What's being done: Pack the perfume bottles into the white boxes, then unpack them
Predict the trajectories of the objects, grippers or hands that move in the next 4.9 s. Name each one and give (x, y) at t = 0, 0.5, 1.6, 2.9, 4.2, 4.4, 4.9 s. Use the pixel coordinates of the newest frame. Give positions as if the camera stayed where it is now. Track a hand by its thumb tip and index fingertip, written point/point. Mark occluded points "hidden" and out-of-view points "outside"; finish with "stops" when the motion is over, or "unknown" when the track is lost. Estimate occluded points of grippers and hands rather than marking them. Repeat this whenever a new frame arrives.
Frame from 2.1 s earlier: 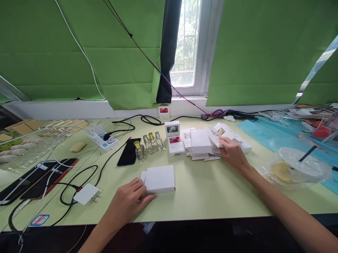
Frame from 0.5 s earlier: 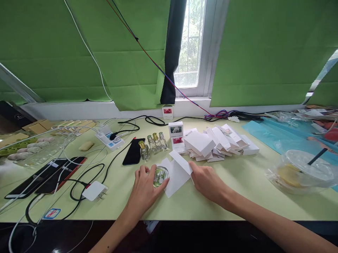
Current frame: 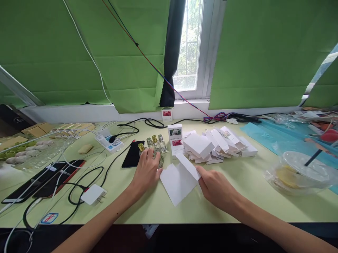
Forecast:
white box with red flower picture: (177, 146) hidden (181, 182) (180, 183) (187, 182) stops
white cardboard insert: (180, 179) (201, 151) (209, 140) stops
pale green glass perfume bottle: (157, 160) (157, 150) (154, 157) stops
left hand: (159, 166)/(160, 156) (159, 159)/(166, 151) (176, 204)/(185, 189) (177, 178)/(168, 174) (174, 176)/(166, 187) (174, 177)/(166, 187) (174, 179)/(166, 188)
right hand: (204, 179)/(199, 181) (231, 153)/(225, 153) (187, 179)/(184, 170) (187, 200)/(177, 170) (193, 200)/(185, 169) stops

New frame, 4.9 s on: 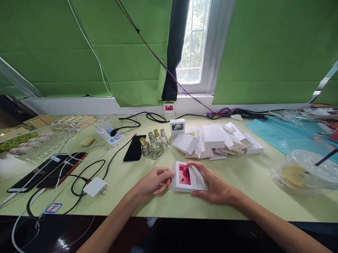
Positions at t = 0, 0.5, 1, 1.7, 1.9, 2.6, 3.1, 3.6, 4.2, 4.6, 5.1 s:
left hand: (176, 174)/(168, 183) (179, 173)/(168, 186) (180, 176)/(165, 189) (179, 176)/(167, 190) (177, 175)/(164, 188) (175, 196)/(173, 170) (173, 196)/(173, 171) (172, 191)/(170, 175) (174, 184)/(178, 176) (177, 187)/(180, 173) (168, 188)/(178, 181)
right hand: (195, 195)/(188, 165) (195, 195)/(188, 164) (195, 194)/(186, 165) (195, 193)/(185, 166) (193, 193)/(184, 167) (194, 196)/(186, 166) (194, 196)/(186, 167) (195, 196)/(185, 167) (196, 194)/(195, 160) (198, 187)/(199, 171) (196, 188)/(200, 182)

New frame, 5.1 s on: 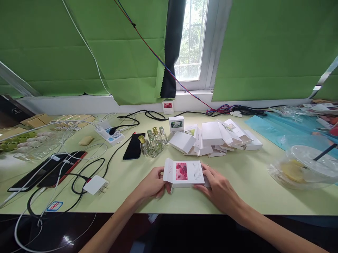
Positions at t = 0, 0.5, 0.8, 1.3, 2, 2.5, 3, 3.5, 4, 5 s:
white box with red flower picture: (187, 173) (187, 173) (188, 173) (197, 167) (199, 164) (200, 165) (202, 170) (204, 179) (215, 125) (210, 135)
white cardboard insert: hidden hidden hidden (164, 169) (165, 165) (166, 166) (163, 167) (163, 167) (181, 177) (179, 141)
pink perfume bottle with gold cap: hidden hidden hidden hidden (168, 171) (169, 174) (154, 170) (143, 162) stops
left hand: (167, 185)/(177, 178) (169, 182)/(173, 182) (170, 182)/(174, 181) (153, 168)/(150, 170) (165, 171)/(164, 168) (162, 174)/(164, 169) (151, 164)/(149, 163) (143, 155)/(140, 151) (192, 199)/(193, 177) (198, 144)/(195, 139)
right hand: (195, 185)/(199, 179) (196, 183)/(196, 172) (197, 183)/(197, 171) (206, 178)/(211, 175) (205, 185)/(203, 158) (203, 182)/(205, 159) (204, 190)/(209, 169) (220, 192)/(206, 172) (232, 139)/(218, 118) (207, 133)/(205, 134)

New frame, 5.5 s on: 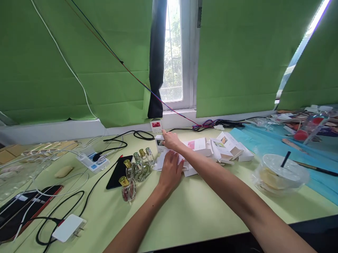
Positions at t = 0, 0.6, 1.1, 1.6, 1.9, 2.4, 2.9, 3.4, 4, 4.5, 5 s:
white box with green flower picture: (161, 143) (172, 138) (181, 184) (183, 184) (179, 202) (177, 200) (179, 201) (181, 201) (192, 195) (202, 195) (204, 193)
white cardboard insert: (164, 160) (170, 158) (174, 155) (168, 156) stops
white cardboard insert: hidden hidden hidden hidden hidden hidden hidden hidden (160, 199) (161, 197) (165, 187)
left hand: (181, 160)/(181, 155) (177, 159)/(179, 159) (172, 152)/(175, 152) (184, 178)/(178, 183) (177, 193)/(167, 207) (164, 187)/(164, 203) (172, 200)/(173, 196) (174, 207)/(170, 203) (161, 194)/(164, 195) (155, 191)/(155, 204) (164, 199)/(163, 187)
right hand: (162, 143)/(161, 134) (175, 136)/(175, 129) (186, 180)/(184, 168) (184, 194)/(190, 168) (179, 226)/(175, 182) (183, 225)/(173, 184) (183, 226)/(176, 187) (193, 217)/(186, 186) (204, 208)/(197, 181) (216, 208)/(211, 180) (216, 206)/(213, 180)

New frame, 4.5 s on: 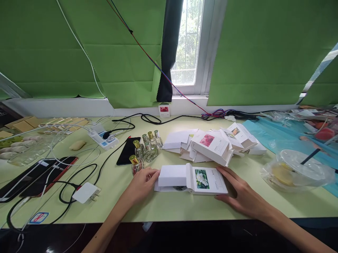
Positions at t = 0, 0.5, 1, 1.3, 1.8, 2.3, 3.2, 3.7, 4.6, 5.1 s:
white box with red flower picture: (211, 145) (211, 145) (211, 145) (211, 145) (211, 145) (211, 145) (211, 145) (211, 145) (208, 160) (208, 138)
white box with green flower picture: (207, 180) (210, 178) (213, 179) (213, 178) (212, 178) (212, 177) (212, 184) (210, 186) (181, 175) (182, 177)
white cardboard insert: (173, 176) (178, 168) (179, 168) (181, 168) (177, 170) stops
clear perfume bottle with silver cap: hidden (179, 179) (183, 181) (178, 182) (151, 171) (150, 168) (148, 164) stops
left hand: (161, 171)/(160, 182) (170, 179)/(168, 169) (193, 185)/(180, 176) (182, 188)/(176, 179) (145, 178)/(151, 167) unknown
right hand: (219, 192)/(216, 167) (219, 191)/(218, 168) (224, 192)/(223, 173) (224, 192)/(224, 174) (224, 192)/(224, 173) (223, 192)/(223, 173) (220, 197)/(217, 176) (237, 190)/(232, 200) (209, 162)/(213, 151) (209, 138)/(214, 132)

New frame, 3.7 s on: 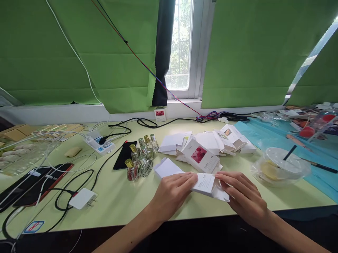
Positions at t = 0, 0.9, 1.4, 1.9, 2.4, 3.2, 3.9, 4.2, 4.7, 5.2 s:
white box with red flower picture: (201, 157) (202, 160) (201, 140) (195, 136) (195, 146) (195, 146) (200, 143) (200, 143) (207, 139) (202, 139)
white box with green flower picture: (203, 184) (177, 176) (178, 178) (174, 178) (176, 171) (175, 157) (183, 140) (181, 139) (192, 139) (187, 138)
white cardboard insert: (167, 169) (167, 169) (167, 169) (159, 163) (163, 158) (175, 134) hidden hidden hidden hidden
pile of empty white cartons: (214, 143) (214, 143) (214, 143) (214, 143) (214, 143) (214, 143) (207, 145) (206, 144) (200, 147) (196, 147)
left hand: (194, 187)/(200, 179) (171, 197)/(177, 176) (174, 200)/(180, 179) (169, 181)/(167, 178) (173, 167)/(159, 159) (175, 153)/(161, 135) (181, 139)/(173, 130) (181, 138)/(170, 133) (187, 139)/(181, 134) (182, 136)/(185, 133)
right hand: (227, 187)/(223, 196) (203, 163)/(207, 152) (201, 140)/(206, 134) (196, 133)/(201, 130) (195, 145)/(199, 142) (195, 146)/(197, 143) (228, 125)/(236, 122) (228, 133)/(236, 134) (216, 129)/(218, 133) unknown

